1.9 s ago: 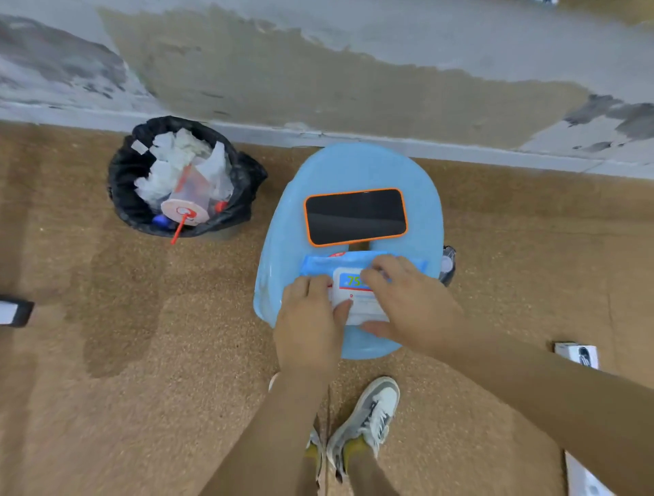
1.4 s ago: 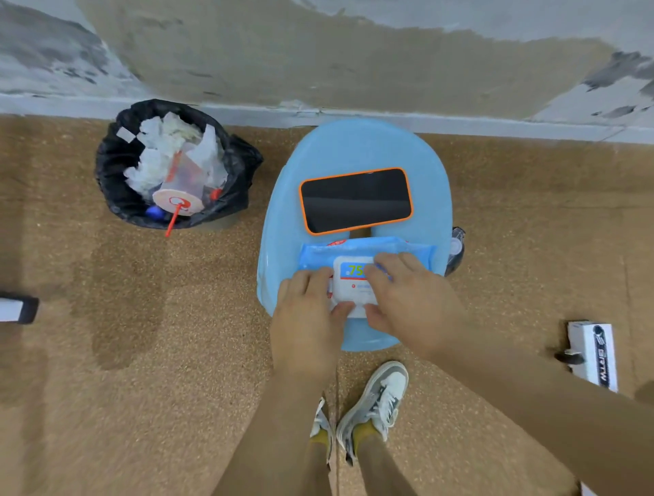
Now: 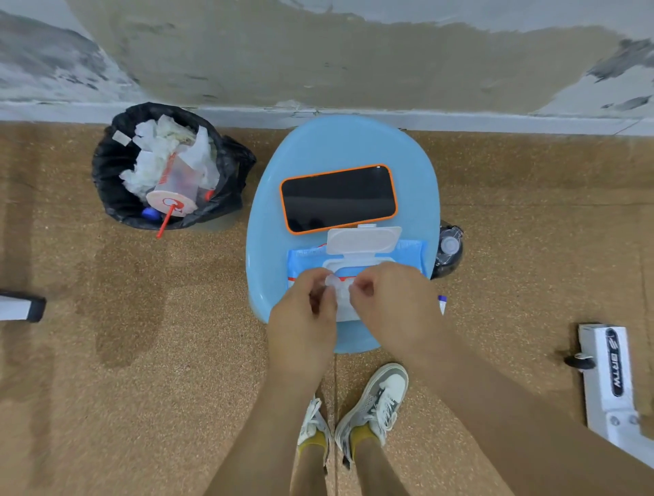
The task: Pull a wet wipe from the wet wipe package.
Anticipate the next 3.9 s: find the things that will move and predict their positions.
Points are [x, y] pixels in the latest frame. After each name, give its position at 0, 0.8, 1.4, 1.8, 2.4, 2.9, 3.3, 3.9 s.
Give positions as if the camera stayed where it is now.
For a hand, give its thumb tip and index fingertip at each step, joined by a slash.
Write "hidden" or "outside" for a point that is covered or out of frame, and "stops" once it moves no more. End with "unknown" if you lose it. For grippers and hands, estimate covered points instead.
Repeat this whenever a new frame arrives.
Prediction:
blue and white wet wipe package: [354, 277] [331, 271] [361, 274] [369, 282] [383, 288] [377, 289] [375, 282] [343, 294]
white wet wipe: hidden hidden hidden hidden [368, 300] [378, 299] [362, 312] [360, 274]
left hand: [329, 288]/[334, 277] [353, 292]/[348, 283] [348, 298]/[344, 297] [347, 326]/[363, 303] [357, 301]/[344, 299] [363, 294]/[359, 302] [363, 290]/[370, 299] [358, 264]/[352, 285]
right hand: [357, 278]/[357, 290] [352, 285]/[365, 292] [373, 309]/[362, 284] [380, 306]/[380, 291] [370, 303]/[370, 284] [365, 302]/[373, 291] [369, 301]/[367, 286] [355, 284]/[362, 256]

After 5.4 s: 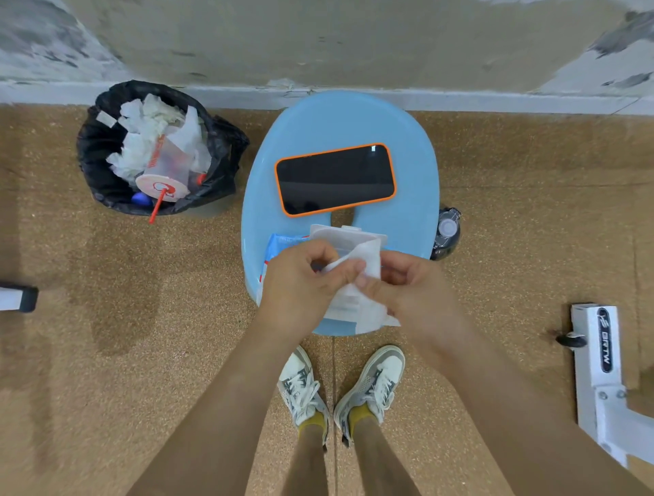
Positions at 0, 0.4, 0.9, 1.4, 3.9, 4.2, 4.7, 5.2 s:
blue and white wet wipe package: [329, 278] [329, 278] [329, 278] [329, 278] [329, 278] [345, 282] [334, 283] [332, 284]
white wet wipe: [361, 278] [363, 282] [386, 285] [373, 301] [484, 334] [419, 254] [430, 301] [396, 305]
left hand: [361, 262]/[335, 280] [349, 266]/[344, 275] [384, 309]/[358, 305] [338, 252]/[322, 265] [266, 256]/[256, 246] [329, 296]/[343, 291] [293, 306]/[309, 278] [320, 306]/[332, 265]
right hand: [352, 280]/[349, 259] [386, 263]/[377, 260] [413, 256]/[416, 252] [361, 305]/[378, 283] [494, 282]/[465, 293] [390, 253]/[388, 211] [366, 343]/[352, 292] [384, 314]/[349, 251]

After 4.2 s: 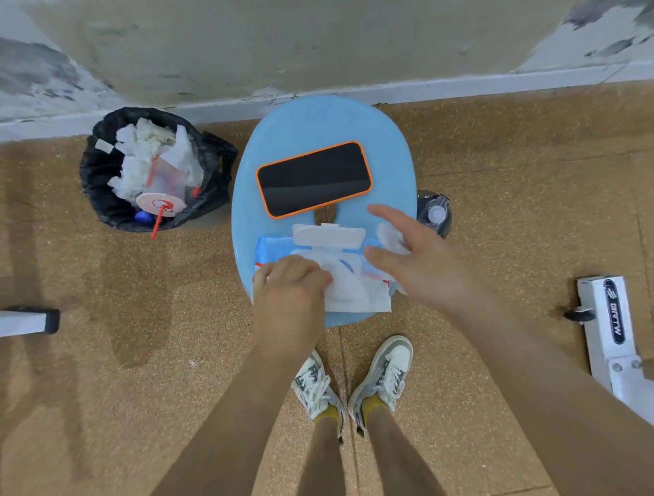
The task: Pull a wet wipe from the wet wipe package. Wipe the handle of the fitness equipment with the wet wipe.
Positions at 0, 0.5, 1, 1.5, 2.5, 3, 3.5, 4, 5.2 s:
white wet wipe: [391, 241] [412, 285] [367, 289] hidden hidden hidden hidden hidden hidden
left hand: [316, 290]/[329, 284] [281, 301]/[295, 274] [305, 298]/[315, 260] unknown
right hand: [364, 243]/[360, 204] [356, 331]/[339, 284] [358, 298]/[321, 244] unknown

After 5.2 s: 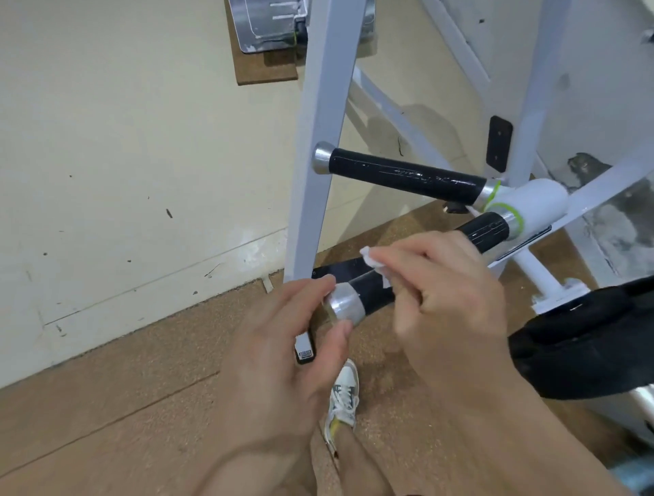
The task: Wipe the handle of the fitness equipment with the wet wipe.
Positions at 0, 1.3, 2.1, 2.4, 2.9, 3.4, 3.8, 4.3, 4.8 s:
white wet wipe: [374, 262] [379, 269] [388, 291] [396, 296] [411, 312] [431, 299] [426, 263] [424, 244] [481, 215]
left hand: [351, 321]/[345, 273] [365, 302]/[379, 263] [399, 307]/[393, 286] [396, 278]/[397, 280] [415, 283]/[417, 275] [412, 274]/[439, 259] [398, 277]/[444, 232] [424, 274]/[443, 262] [423, 271]/[442, 256]
right hand: [402, 262]/[378, 247] [375, 278]/[369, 271] [375, 322]/[372, 311] [383, 317]/[406, 303] [384, 318]/[411, 293] [404, 293]/[431, 266] [450, 259]/[439, 250] [452, 260]/[437, 252] [505, 227]/[495, 219]

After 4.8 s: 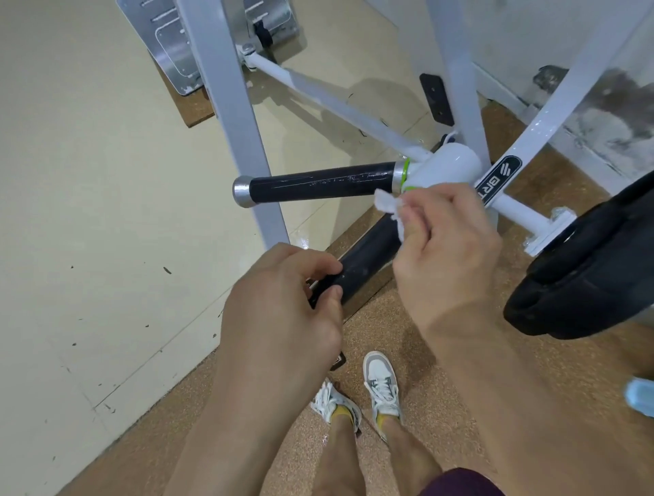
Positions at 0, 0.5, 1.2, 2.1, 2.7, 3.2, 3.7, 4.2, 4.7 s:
white wet wipe: [389, 207] [390, 212] hidden [436, 228] [423, 254] [413, 250] [394, 279] [393, 274] [385, 270]
left hand: [339, 287]/[352, 267] [342, 285]/[361, 267] [362, 247]/[400, 236] [402, 235]/[418, 224] [407, 234]/[428, 228] [390, 246]/[415, 233] [368, 290]/[403, 278] [394, 315]/[400, 298] [397, 279]/[389, 259]
right hand: [415, 211]/[405, 205] [422, 215]/[408, 206] [404, 231]/[387, 227] [426, 227]/[435, 215] [422, 247]/[423, 239] [400, 238]/[407, 232] [384, 273]/[392, 272] [394, 270]/[394, 262] [415, 265]/[414, 246]

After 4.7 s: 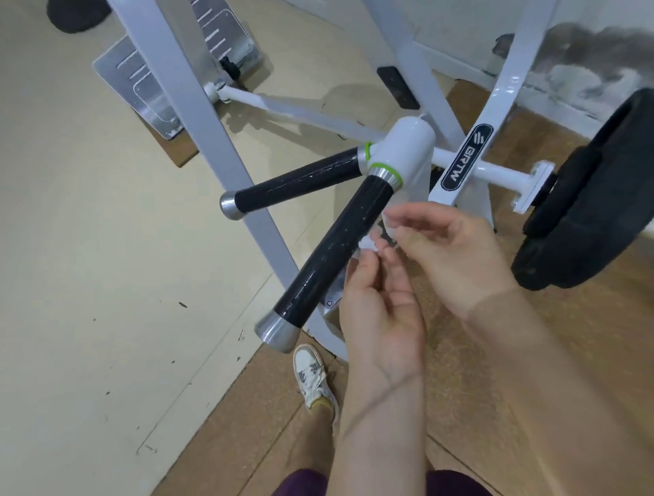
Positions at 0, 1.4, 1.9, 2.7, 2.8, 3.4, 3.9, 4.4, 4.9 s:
white wet wipe: [367, 243] [314, 325] [238, 399] [278, 288] [268, 297] [279, 268] [298, 272] [285, 271] [316, 239]
left hand: [378, 248]/[370, 233] [319, 334]/[324, 318] [251, 395]/[243, 392] [277, 291]/[284, 286] [270, 302]/[281, 289] [255, 307]/[254, 297] [261, 301]/[262, 304] [271, 268]/[270, 271] [318, 236]/[322, 226]
right hand: [390, 230]/[383, 212] [336, 327]/[322, 299] [269, 412]/[243, 411] [293, 303]/[266, 292] [263, 282]/[256, 289] [261, 268]/[266, 274] [292, 272]/[294, 285] [284, 259]/[278, 278] [342, 146]/[333, 156]

